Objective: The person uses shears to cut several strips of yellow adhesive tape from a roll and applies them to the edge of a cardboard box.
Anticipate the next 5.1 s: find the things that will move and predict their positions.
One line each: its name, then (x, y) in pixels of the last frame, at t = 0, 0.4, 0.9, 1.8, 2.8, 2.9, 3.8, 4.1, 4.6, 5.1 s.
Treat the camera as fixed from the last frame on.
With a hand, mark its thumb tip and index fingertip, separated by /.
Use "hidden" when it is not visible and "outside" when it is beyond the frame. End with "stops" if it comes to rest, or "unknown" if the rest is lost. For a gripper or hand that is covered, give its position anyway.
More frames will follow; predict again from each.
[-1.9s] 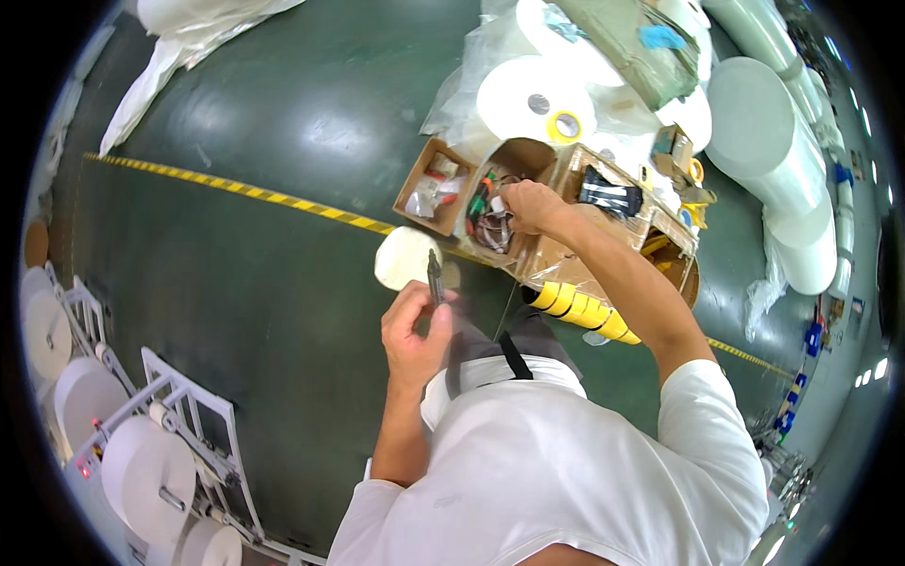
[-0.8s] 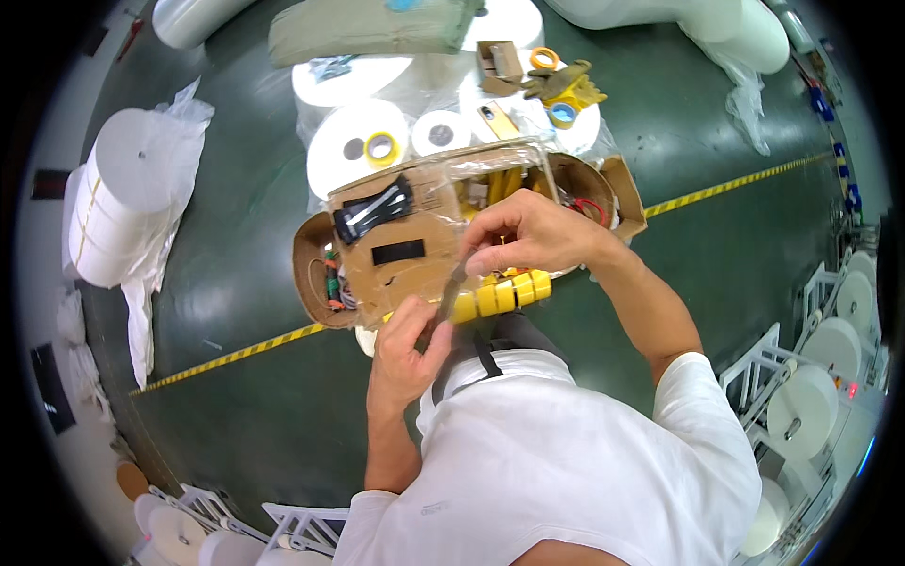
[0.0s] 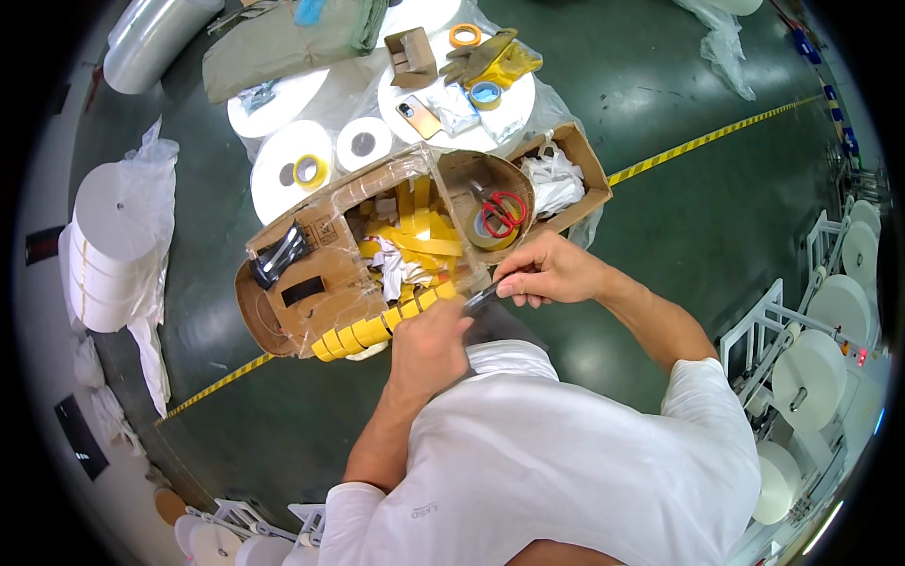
black marker pen: (478, 297) (492, 176) hidden hidden hidden hidden hidden hidden hidden hidden
long thin silver strip: hidden hidden hidden (296, 315) (208, 389) (207, 388) hidden hidden (291, 358) (304, 352)
left hand: (463, 318)/(464, 306) (419, 303)/(396, 282) (312, 333)/(301, 326) (295, 315)/(291, 314) (182, 386)/(189, 385) (179, 389)/(185, 387) (238, 327)/(222, 320) (279, 387)/(280, 375) (282, 372)/(291, 375) (278, 338)/(291, 337)
right hand: (503, 292)/(498, 290) (518, 179)/(521, 178) (491, 181)/(492, 168) (318, 334)/(314, 326) (250, 413)/(248, 396) (247, 398)/(246, 387) (275, 389)/(279, 380) (275, 393)/(275, 383) (296, 356)/(302, 348) (321, 345)/(327, 348)

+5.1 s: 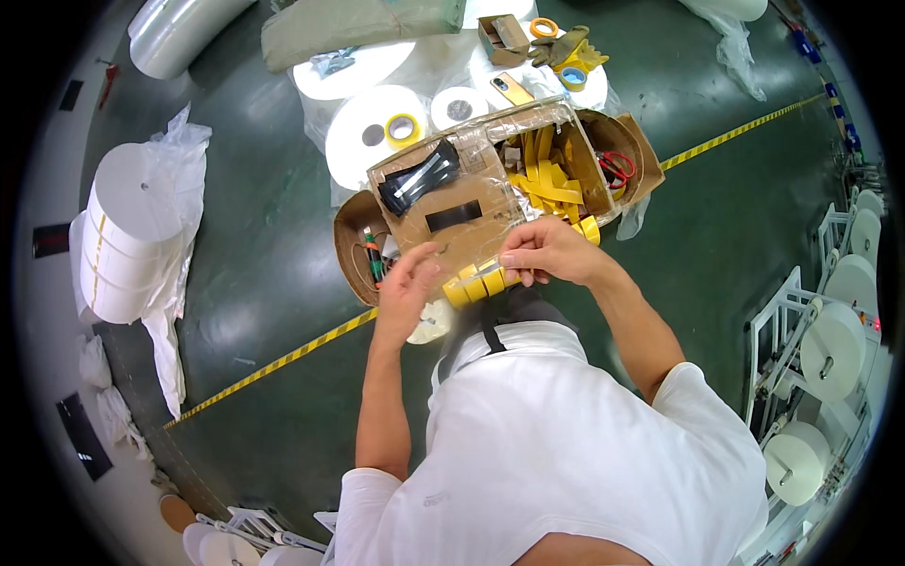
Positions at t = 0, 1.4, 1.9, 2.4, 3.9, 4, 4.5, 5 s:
long thin silver strip: (474, 269) (448, 222) (395, 274) hidden (465, 255) (464, 251) (463, 224) (455, 224)
yellow and black tape strip: (455, 293) (455, 293) (462, 286) (470, 278) (460, 218) stops
left hand: (427, 261)/(439, 263) (432, 227)/(412, 235) (407, 270)/(396, 272) (470, 306)/(461, 283) (434, 264)/(438, 274) (424, 252)/(434, 264) (446, 226)/(439, 234) (446, 225)/(428, 231)
right hand: (504, 255)/(505, 262) (477, 221)/(474, 212) (446, 305)/(441, 300) (496, 295)/(479, 281) (492, 237)/(496, 245) (497, 239)/(500, 247) (476, 217)/(484, 214) (476, 216)/(483, 209)

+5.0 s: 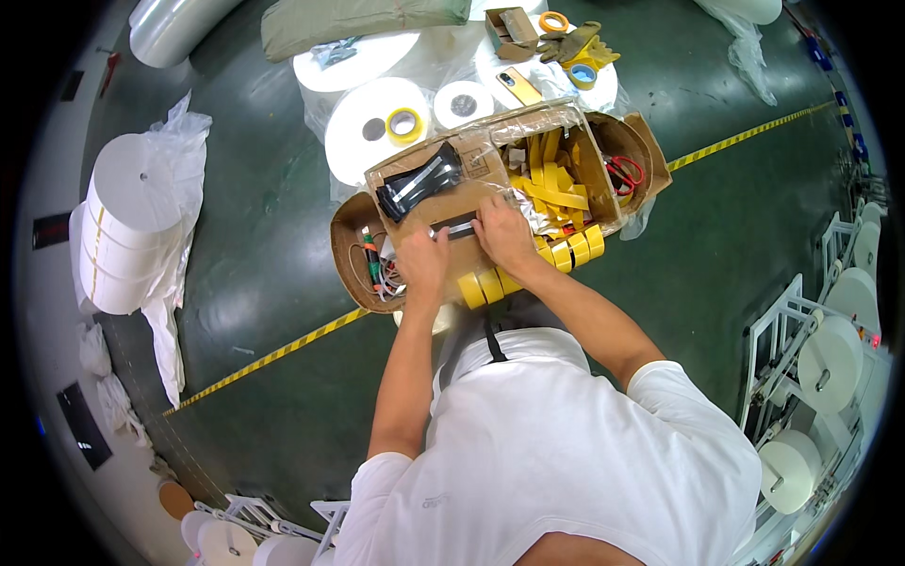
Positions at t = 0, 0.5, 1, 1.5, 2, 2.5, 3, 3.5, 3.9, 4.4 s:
long thin silver strip: (455, 229) (420, 279) (410, 265) (401, 250) (430, 263) (465, 277) (462, 231) (452, 234) (437, 288) hidden
yellow and black tape strip: (471, 290) (465, 293) (459, 296) (449, 233) stops
yellow and black tape strip: (491, 286) (491, 286) (491, 286) (491, 286) (491, 286) (491, 286) (491, 286) (491, 286) (480, 282) (470, 279)
left hand: (446, 230)/(428, 236) (442, 277)/(424, 276) (471, 312)/(464, 281) (436, 267)/(404, 230) (484, 297)/(443, 232) (424, 277)/(438, 279) (450, 237)/(443, 247) (431, 253)/(404, 258) (465, 291)/(449, 278) (476, 291)/(470, 263)
right hand: (477, 222)/(484, 214) (473, 306)/(462, 302) (494, 307)/(474, 282) (480, 242)/(470, 219) (459, 281)/(456, 274) (497, 254)/(496, 262) (476, 219)/(485, 217) (488, 243)/(491, 232) (490, 306)/(482, 302) (497, 289)/(478, 258)

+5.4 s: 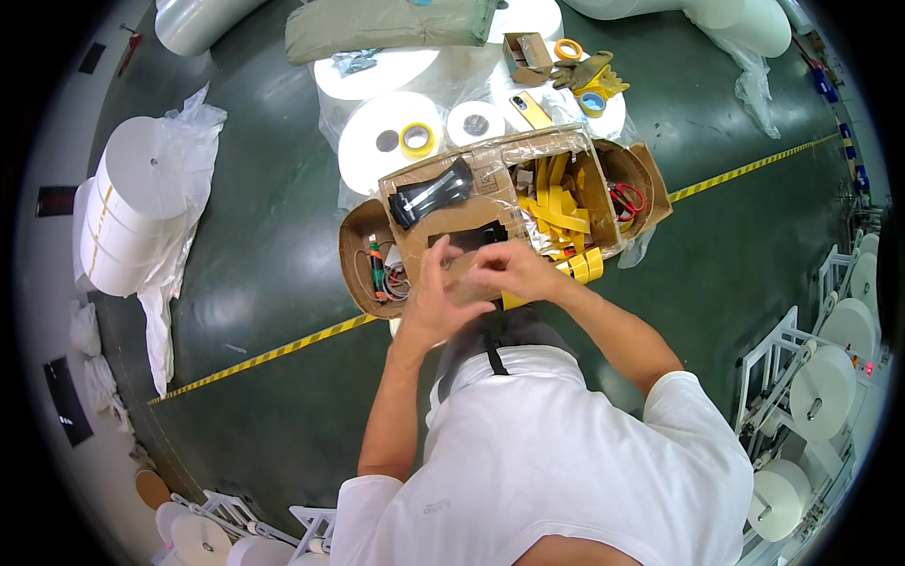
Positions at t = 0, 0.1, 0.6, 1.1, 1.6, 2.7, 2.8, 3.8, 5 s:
long thin silver strip: hidden (465, 275) (485, 278) (472, 262) (471, 245) (425, 296) (430, 301) hidden (466, 296)
yellow and black tape strip: (511, 300) (511, 300) (511, 300) (511, 300) (511, 300) hidden hidden (477, 289) (468, 242)
left hand: (487, 308)/(446, 236) (469, 305)/(445, 254) (448, 284)/(461, 286) (449, 259)/(459, 264) (454, 243)/(442, 252) (444, 289)/(422, 292) (451, 295)/(429, 295) (474, 304)/(462, 273) (443, 297)/(443, 305)
right hand: (473, 279)/(477, 280) (488, 266)/(489, 272) (512, 269)/(505, 278) (501, 256)/(492, 258) (487, 242)/(491, 242) (508, 305)/(493, 297) (508, 307)/(493, 300) (498, 292)/(492, 270) (496, 287)/(496, 280)

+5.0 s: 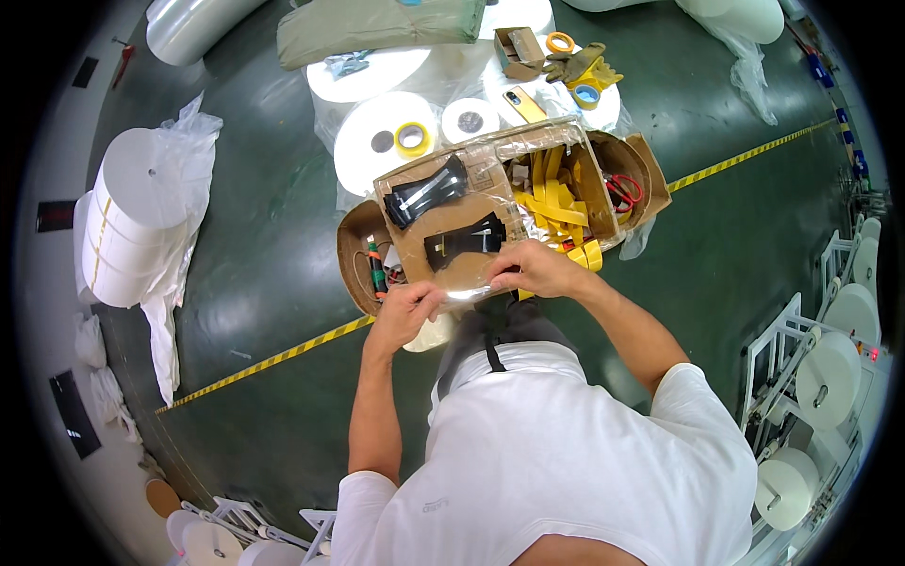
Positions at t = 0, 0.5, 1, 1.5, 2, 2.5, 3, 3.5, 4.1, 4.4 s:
long thin silver strip: (465, 293) (477, 289) (466, 243) (461, 243) (365, 343) (436, 311) hidden hidden (430, 290) (440, 290)
yellow and black tape strip: hidden hidden hidden hidden hidden (474, 290) (460, 293) (465, 289) (453, 243) (454, 243)
left hand: (442, 295)/(442, 303) (442, 280)/(451, 278) (455, 240)/(443, 247) (440, 251)/(419, 246) (384, 411)/(346, 377) (464, 334)/(447, 274) (470, 300)/(460, 276) (468, 302)/(455, 277) (456, 298)/(418, 253) (475, 308)/(424, 252)
right hand: (495, 283)/(494, 276) (504, 284)/(507, 284) (483, 243)/(497, 240) (482, 249)/(485, 234) (527, 302)/(525, 296) (502, 315)/(498, 306) (489, 309)/(483, 277) (484, 301)/(476, 271) (485, 247)/(482, 230) (476, 268)/(472, 243)

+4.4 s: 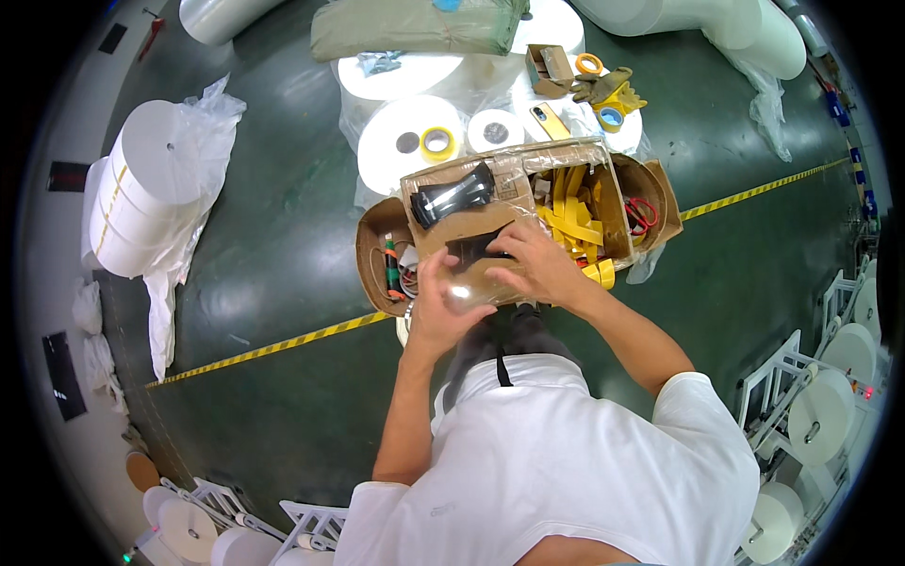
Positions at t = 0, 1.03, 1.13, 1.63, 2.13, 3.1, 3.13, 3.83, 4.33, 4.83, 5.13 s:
long thin silver strip: (458, 291) (498, 278) (497, 268) (482, 247) (473, 246) hidden hidden hidden hidden (500, 283) (503, 295)
yellow and black tape strip: hidden hidden hidden hidden hidden (476, 296) (475, 294) (474, 250) (489, 244) stops
left hand: (490, 313)/(446, 252) (469, 274)/(474, 283) (470, 267)/(473, 274) (464, 247)/(452, 254) (456, 249)/(435, 257) (482, 284)/(476, 288) (478, 282)/(472, 285) (473, 288)/(440, 268) (518, 321)/(469, 264) (440, 284)/(452, 292) (472, 286)/(482, 299)
right hand: (495, 274)/(494, 249) (523, 270)/(523, 276) (522, 261)/(521, 268) (501, 244)/(512, 242) (524, 265)/(526, 254) (524, 321)/(517, 304) (526, 319)/(521, 302) (501, 266)/(497, 244) (489, 296)/(488, 298) (529, 274)/(528, 283) (525, 279)/(522, 290)

